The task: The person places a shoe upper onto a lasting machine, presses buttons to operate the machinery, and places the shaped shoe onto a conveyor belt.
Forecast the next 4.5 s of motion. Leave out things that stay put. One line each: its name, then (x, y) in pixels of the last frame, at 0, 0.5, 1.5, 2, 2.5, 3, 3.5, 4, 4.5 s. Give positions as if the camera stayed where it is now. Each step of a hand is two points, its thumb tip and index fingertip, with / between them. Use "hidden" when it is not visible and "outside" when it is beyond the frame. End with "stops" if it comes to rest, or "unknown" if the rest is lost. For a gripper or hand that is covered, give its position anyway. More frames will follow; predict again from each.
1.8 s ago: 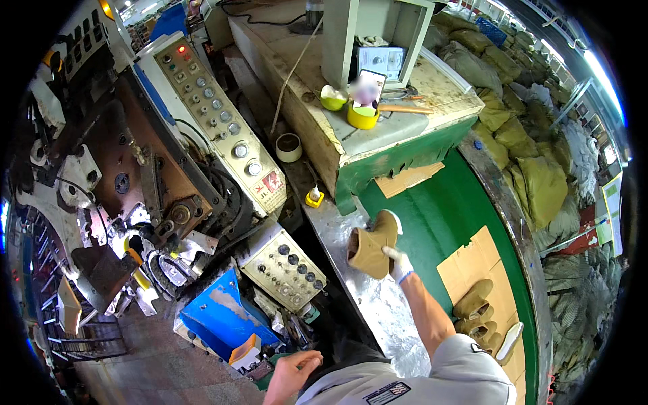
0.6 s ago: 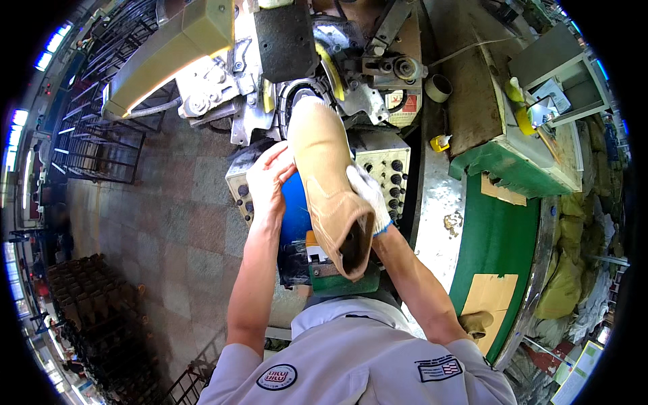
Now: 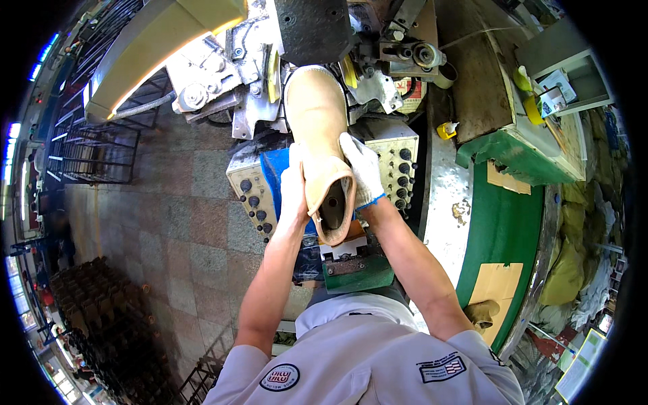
tan suede boot: (320, 147) (323, 150) (329, 164) (320, 161) (321, 161) (320, 156) (383, 226) (466, 235) (466, 268)
left hand: (295, 151)/(318, 149) (294, 153)/(321, 156) (328, 202)/(292, 174) (318, 202)/(293, 171) (317, 201)/(289, 172) (326, 196)/(302, 165) (342, 267)/(363, 228) (382, 225)/(378, 215) (349, 233)/(340, 224)
right hand: (344, 135)/(333, 135) (343, 137)/(332, 139) (383, 236)/(390, 215) (370, 240)/(371, 213) (374, 232)/(374, 208) (390, 207)/(386, 193) (458, 212)/(413, 186) (499, 230)/(489, 220) (475, 263)/(480, 262)

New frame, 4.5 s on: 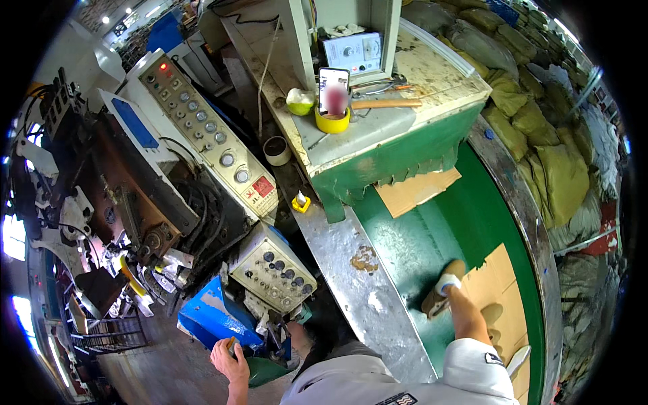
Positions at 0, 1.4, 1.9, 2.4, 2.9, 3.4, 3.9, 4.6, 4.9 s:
tan suede boot: (442, 289) (459, 293) stops
tan suede boot: hidden hidden hidden hidden (291, 317) (209, 325) (181, 305) (183, 307) (187, 308)
left hand: (238, 344)/(229, 340) (236, 348)/(233, 344) (233, 345)/(232, 340) (237, 349)/(232, 343) (236, 318)/(237, 307) (188, 315)/(188, 308) (178, 308)/(189, 300) (180, 307)/(195, 299) (180, 310)/(194, 301)
right hand: (441, 283)/(448, 277) (363, 159)/(361, 164) (366, 157)/(361, 159) (386, 191)/(377, 192) (303, 300)/(292, 298) (212, 306)/(211, 304) (184, 286)/(186, 288) (189, 285)/(190, 289) (191, 288)/(196, 292)

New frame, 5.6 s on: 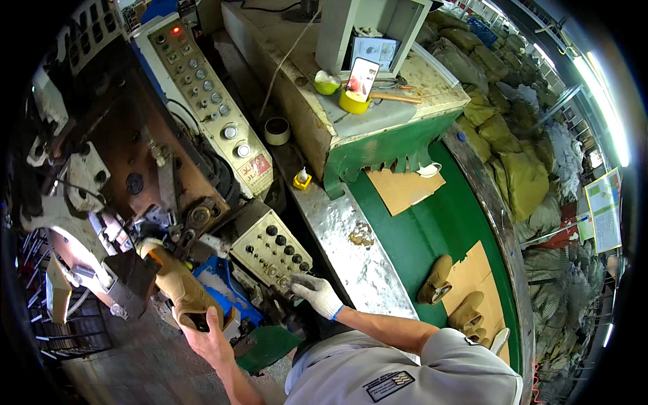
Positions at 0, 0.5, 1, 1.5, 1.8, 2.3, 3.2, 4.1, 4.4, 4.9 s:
tan suede boot: (184, 289) (186, 296) (187, 294) (182, 283) (199, 308) (324, 303) (428, 273) stops
tan suede boot: (429, 170) (429, 170) (429, 170) (429, 170) (429, 170) (429, 170) (429, 170) (416, 210) (333, 264) (225, 300)
left hand: (208, 309)/(178, 304) (218, 315)/(180, 312) (211, 318)/(179, 311) (208, 313)/(187, 306) (209, 337)/(194, 318) (295, 330)/(303, 314) (260, 321)/(253, 318) (263, 320)/(258, 316) (265, 287)/(261, 279) (192, 288)/(194, 284)
right hand: (294, 286)/(293, 277) (306, 274)/(303, 268) (312, 275)/(307, 268) (297, 288)/(294, 283) (289, 287)/(282, 279) (344, 258)/(309, 251) (403, 209)/(406, 213) (425, 215)/(413, 210) (346, 251)/(327, 250) (230, 274)/(225, 272)

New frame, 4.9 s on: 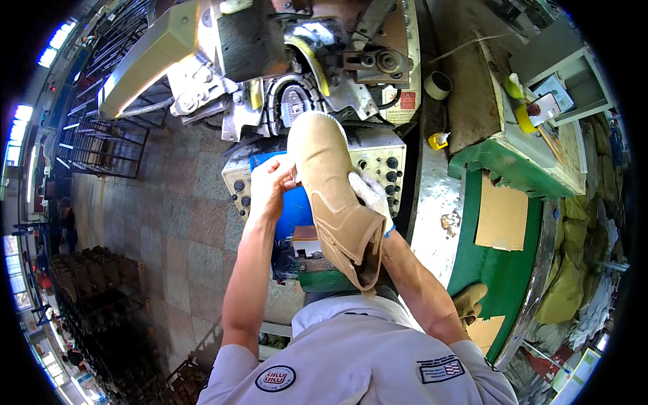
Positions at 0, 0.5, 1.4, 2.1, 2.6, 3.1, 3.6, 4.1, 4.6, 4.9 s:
tan suede boot: (335, 197) (299, 153) (301, 155) (299, 159) (313, 164) (304, 162) (300, 159) (304, 157) (339, 225) (429, 252)
left hand: (292, 161)/(295, 158) (267, 134)/(276, 120) (273, 156)/(305, 156) (270, 160)/(301, 163) (293, 203)/(270, 178) (294, 200)/(271, 167) (297, 197)/(275, 167) (306, 192)/(289, 169) (296, 259)/(305, 216) (372, 259)/(381, 248)
right hand: (350, 174)/(339, 169) (317, 133)/(309, 133) (321, 135)/(314, 137) (318, 140)/(312, 147) (406, 219)/(404, 211) (412, 230)/(408, 223) (414, 237)/(412, 229) (397, 234)/(396, 224) (427, 222)/(391, 198) (472, 228)/(446, 201)

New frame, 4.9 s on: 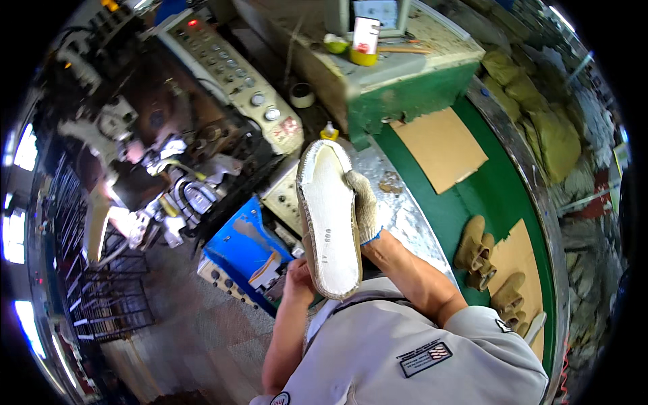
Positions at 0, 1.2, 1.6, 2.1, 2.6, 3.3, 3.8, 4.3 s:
tan suede boot: (329, 220) (457, 222) (446, 215) (453, 209) (455, 211) stops
left hand: (309, 260)/(317, 247) (263, 275)/(257, 273) (256, 276)/(247, 273) (255, 278)/(247, 276) (262, 279)/(256, 276) (282, 272)/(278, 266) (289, 269)/(284, 259) (292, 261)/(288, 254)
right hand: (354, 171)/(318, 171) (458, 206)/(466, 216) (450, 200)/(465, 209) (451, 201)/(466, 204) (457, 199)/(463, 199) (385, 143)/(385, 151) (367, 108)/(363, 114) (396, 128)/(391, 133)

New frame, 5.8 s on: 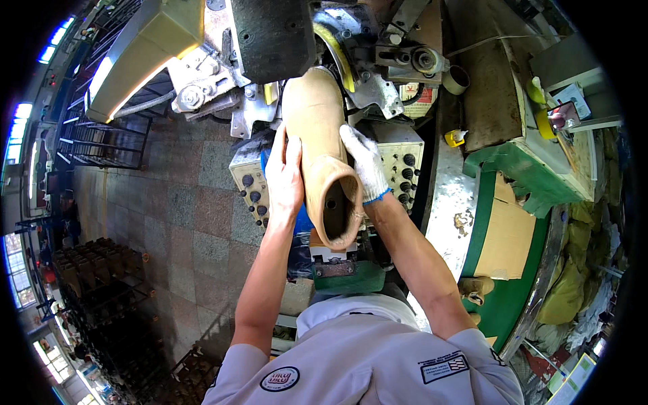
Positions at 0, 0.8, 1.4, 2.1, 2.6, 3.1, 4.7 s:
tan suede boot: (321, 155) (318, 154) (320, 157) (321, 162) (317, 159) (325, 160) (483, 270)
left hand: (295, 140)/(292, 124) (289, 141)/(321, 150) (292, 150)/(320, 151) (340, 202)/(299, 175) (320, 198)/(295, 174) (334, 207)/(304, 170) (357, 238)/(350, 224)
right hand: (342, 128)/(330, 128) (342, 127)/(329, 131) (342, 136)/(331, 151) (442, 238)/(432, 234) (438, 228)/(431, 223) (434, 242)/(428, 236) (499, 244)/(491, 244)

